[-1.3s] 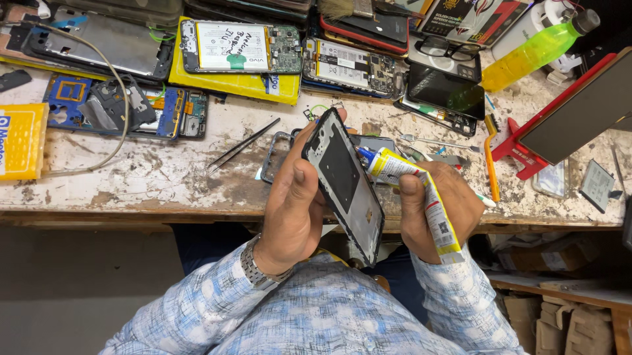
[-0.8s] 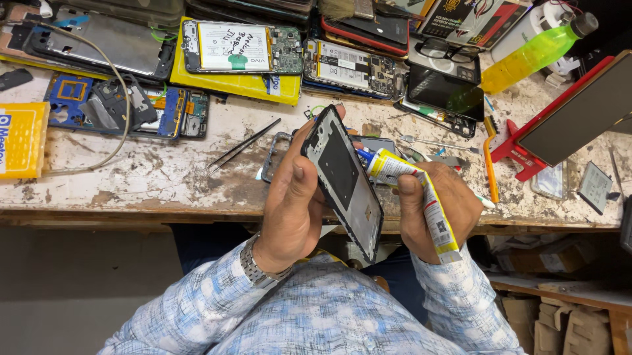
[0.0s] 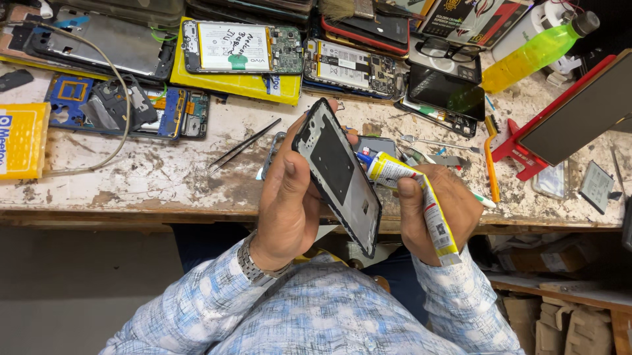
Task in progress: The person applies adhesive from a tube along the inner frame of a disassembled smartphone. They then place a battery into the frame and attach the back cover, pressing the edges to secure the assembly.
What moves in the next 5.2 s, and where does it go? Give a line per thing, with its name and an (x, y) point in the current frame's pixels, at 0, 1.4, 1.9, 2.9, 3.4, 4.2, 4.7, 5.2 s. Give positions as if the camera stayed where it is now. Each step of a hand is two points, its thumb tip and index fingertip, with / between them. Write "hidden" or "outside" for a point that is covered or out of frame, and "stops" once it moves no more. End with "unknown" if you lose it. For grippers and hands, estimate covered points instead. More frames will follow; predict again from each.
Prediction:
smartphone inner frame: (337, 176) (323, 163) (322, 161) (309, 152) (304, 148) (296, 144) (293, 142) (284, 154)
yellow and white adhesive tube: (422, 189) (421, 194) (423, 197) (421, 199) (420, 199) (422, 201) (423, 203) (454, 200)
left hand: (289, 159)/(326, 108) (267, 149)/(309, 94) (258, 143)/(307, 91) (232, 129)/(292, 80) (226, 127)/(281, 76) (215, 124)/(269, 71) (210, 126)/(267, 74) (198, 124)/(276, 91)
right hand: (403, 174)/(408, 174) (402, 177)/(407, 177) (403, 180)/(408, 179) (402, 182)/(407, 182) (402, 184)/(407, 181) (403, 185)/(408, 185) (405, 188)/(411, 188) (435, 185)/(423, 181)

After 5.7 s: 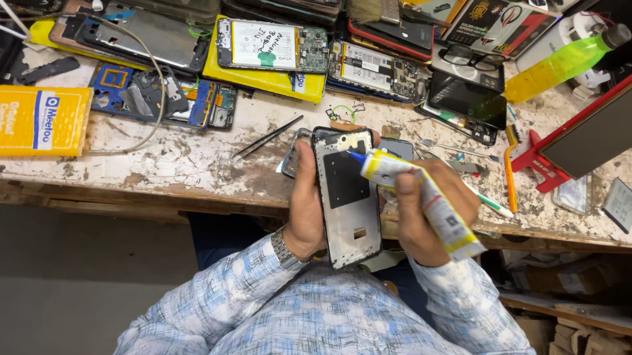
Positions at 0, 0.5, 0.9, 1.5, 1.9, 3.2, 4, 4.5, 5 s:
smartphone inner frame: (348, 197) (355, 203) (351, 197) (351, 203) (352, 202) (336, 167) (299, 142) (292, 132) (291, 133)
yellow and white adhesive tube: (423, 189) (409, 181) (431, 178) (405, 170) (406, 170) (395, 228) (405, 235) (403, 237) (424, 224)
left hand: (295, 141)/(368, 134) (310, 142)/(381, 143) (307, 127)/(383, 138) (316, 132)/(370, 135) (318, 131)/(381, 141) (283, 104)/(361, 114) (222, 103)/(306, 85) (195, 121)/(299, 93) (189, 128)/(283, 80)
right hand: (403, 173)/(401, 176) (386, 164)/(389, 164) (406, 159)/(406, 172) (384, 152)/(389, 157) (385, 155)/(391, 159) (368, 214)/(379, 221) (381, 222)/(384, 230) (385, 224)/(391, 227) (408, 208)/(414, 210)

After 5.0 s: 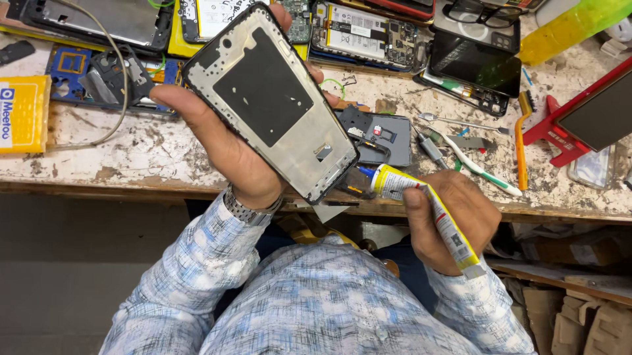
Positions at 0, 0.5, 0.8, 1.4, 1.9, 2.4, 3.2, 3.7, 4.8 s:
smartphone inner frame: (275, 104) (274, 105) (272, 105) (274, 105) (274, 104) (276, 104) (276, 109) (276, 109) (330, 156)
yellow and white adhesive tube: (430, 201) (428, 201) (424, 204) (416, 208) (423, 202) (481, 217) (433, 211) (414, 219) (472, 166)
left hand: (153, 103)/(261, 39) (153, 107)/(261, 42) (153, 108)/(262, 45) (155, 111)/(264, 47) (158, 114)/(264, 46) (123, 99)/(271, 28) (150, 114)/(267, 50) (153, 118)/(269, 53) (252, 96)/(355, 83)
right hand: (411, 184)/(418, 186) (409, 183)/(416, 185) (403, 186)/(412, 188) (396, 191)/(403, 195) (400, 185)/(409, 185) (457, 192)/(450, 199) (410, 191)/(419, 198) (392, 206)/(400, 209) (449, 141)/(445, 154)

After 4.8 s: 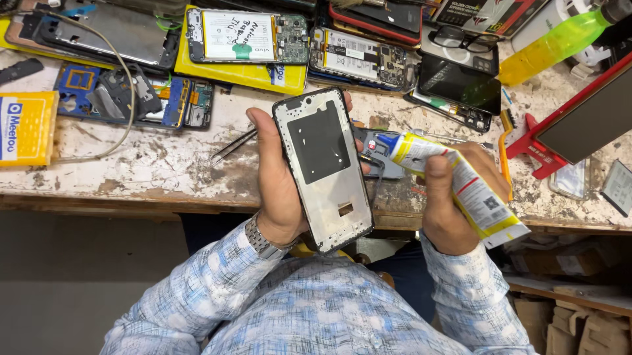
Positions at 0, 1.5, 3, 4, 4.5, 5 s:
smartphone inner frame: (323, 170) (334, 192) (315, 181) (219, 157) (223, 165) (220, 163)
yellow and white adhesive tube: (457, 177) (465, 182) (515, 120) (457, 93) stops
left hand: (248, 113)/(345, 102) (270, 115)/(372, 120) (247, 123)/(334, 117) (105, 125)/(210, 83) (113, 126)/(233, 95) (102, 124)/(231, 92)
right hand: (434, 154)/(431, 166) (437, 164)/(434, 158) (480, 107)/(495, 95) (507, 11)/outside outside outside

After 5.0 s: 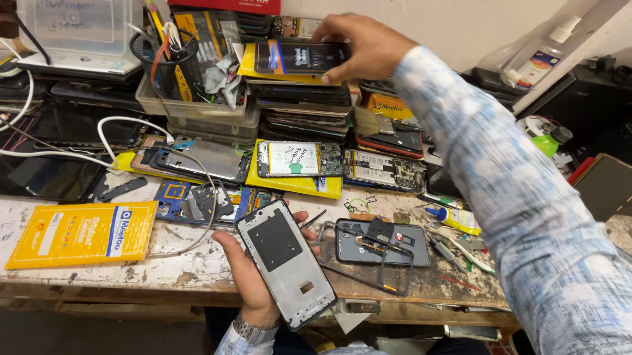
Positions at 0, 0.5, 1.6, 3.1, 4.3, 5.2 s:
smartphone inner frame: (286, 264) (308, 259) (348, 232) (368, 249) (401, 244) (389, 261)
replacement phone screen with yellow backing: (301, 57) (510, 137) (426, 255) (384, 250) hidden hidden
left hand: (213, 234)/(297, 212) (240, 228)/(309, 201) (299, 228)/(342, 190) (365, 273)/(359, 199) (377, 254)/(368, 203) (370, 246)/(371, 229)
right hand: (325, 83)/(317, 40) (548, 179)/(466, 146) (435, 309)/(462, 254) (383, 303)/(392, 260) (427, 284)/(406, 250) (436, 269)/(382, 262)

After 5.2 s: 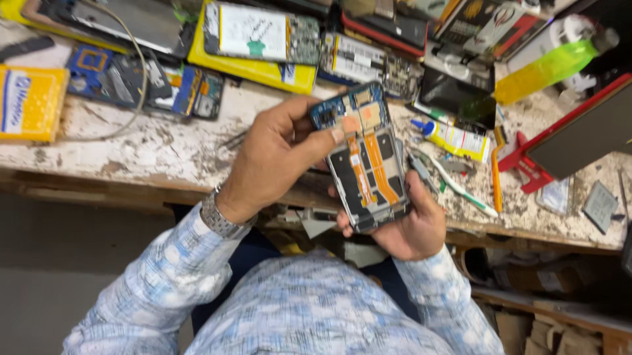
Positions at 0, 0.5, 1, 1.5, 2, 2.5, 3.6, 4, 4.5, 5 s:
smartphone inner frame: (361, 158) (337, 125) (370, 141) (375, 143) (375, 147) (377, 156) (380, 153) (381, 154) (382, 155) (360, 132)
left hand: (339, 136)/(345, 115) (310, 103)/(313, 91) (350, 140)/(347, 130) (354, 144)/(351, 131) (357, 147)/(355, 135) (359, 148)/(357, 141) (360, 151)/(361, 138) (362, 152)/(363, 136) (366, 153)/(367, 142) (329, 118)/(331, 99)
right hand: (418, 171)/(355, 158) (459, 171)/(441, 133) (360, 158)/(378, 143) (366, 159)/(377, 148) (371, 161)/(375, 151) (384, 159)/(392, 153) (375, 167)/(382, 149) (375, 170)/(379, 149) (379, 178)/(382, 151) (388, 202)/(390, 183)

